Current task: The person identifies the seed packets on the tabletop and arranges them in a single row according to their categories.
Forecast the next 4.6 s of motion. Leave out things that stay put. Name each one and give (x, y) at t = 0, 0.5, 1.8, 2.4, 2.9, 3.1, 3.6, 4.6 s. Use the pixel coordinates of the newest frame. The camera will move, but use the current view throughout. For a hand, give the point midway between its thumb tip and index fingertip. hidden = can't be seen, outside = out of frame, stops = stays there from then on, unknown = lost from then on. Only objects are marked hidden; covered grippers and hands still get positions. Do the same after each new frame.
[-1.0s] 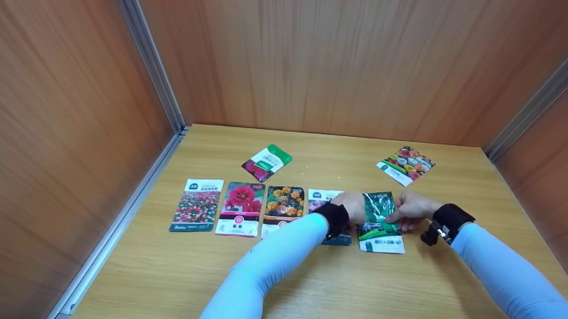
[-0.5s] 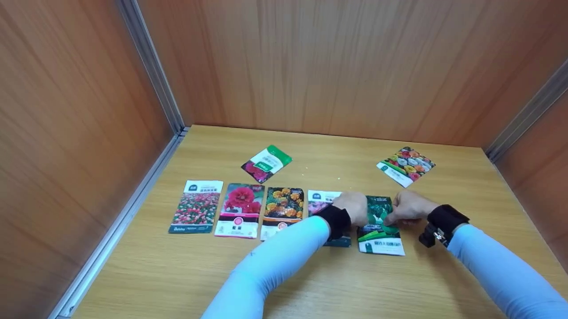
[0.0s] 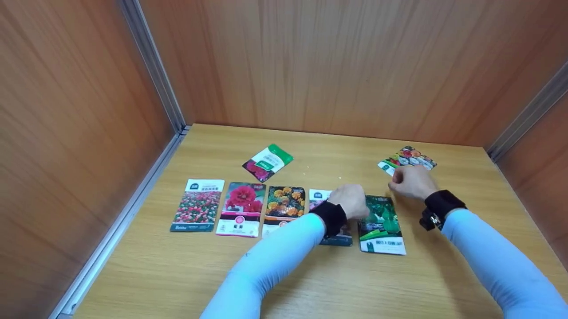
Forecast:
multicolored flower seed packet: (407, 163) (410, 168) (410, 174) (412, 168) (417, 172) (419, 176) (430, 203) (429, 229)
left hand: (359, 214) (356, 210) (352, 201) (342, 197) (344, 200) (343, 198) (337, 195) (326, 192)
right hand: (387, 186) (392, 184) (413, 184) (427, 172) (430, 175) (433, 179) (444, 205) (441, 236)

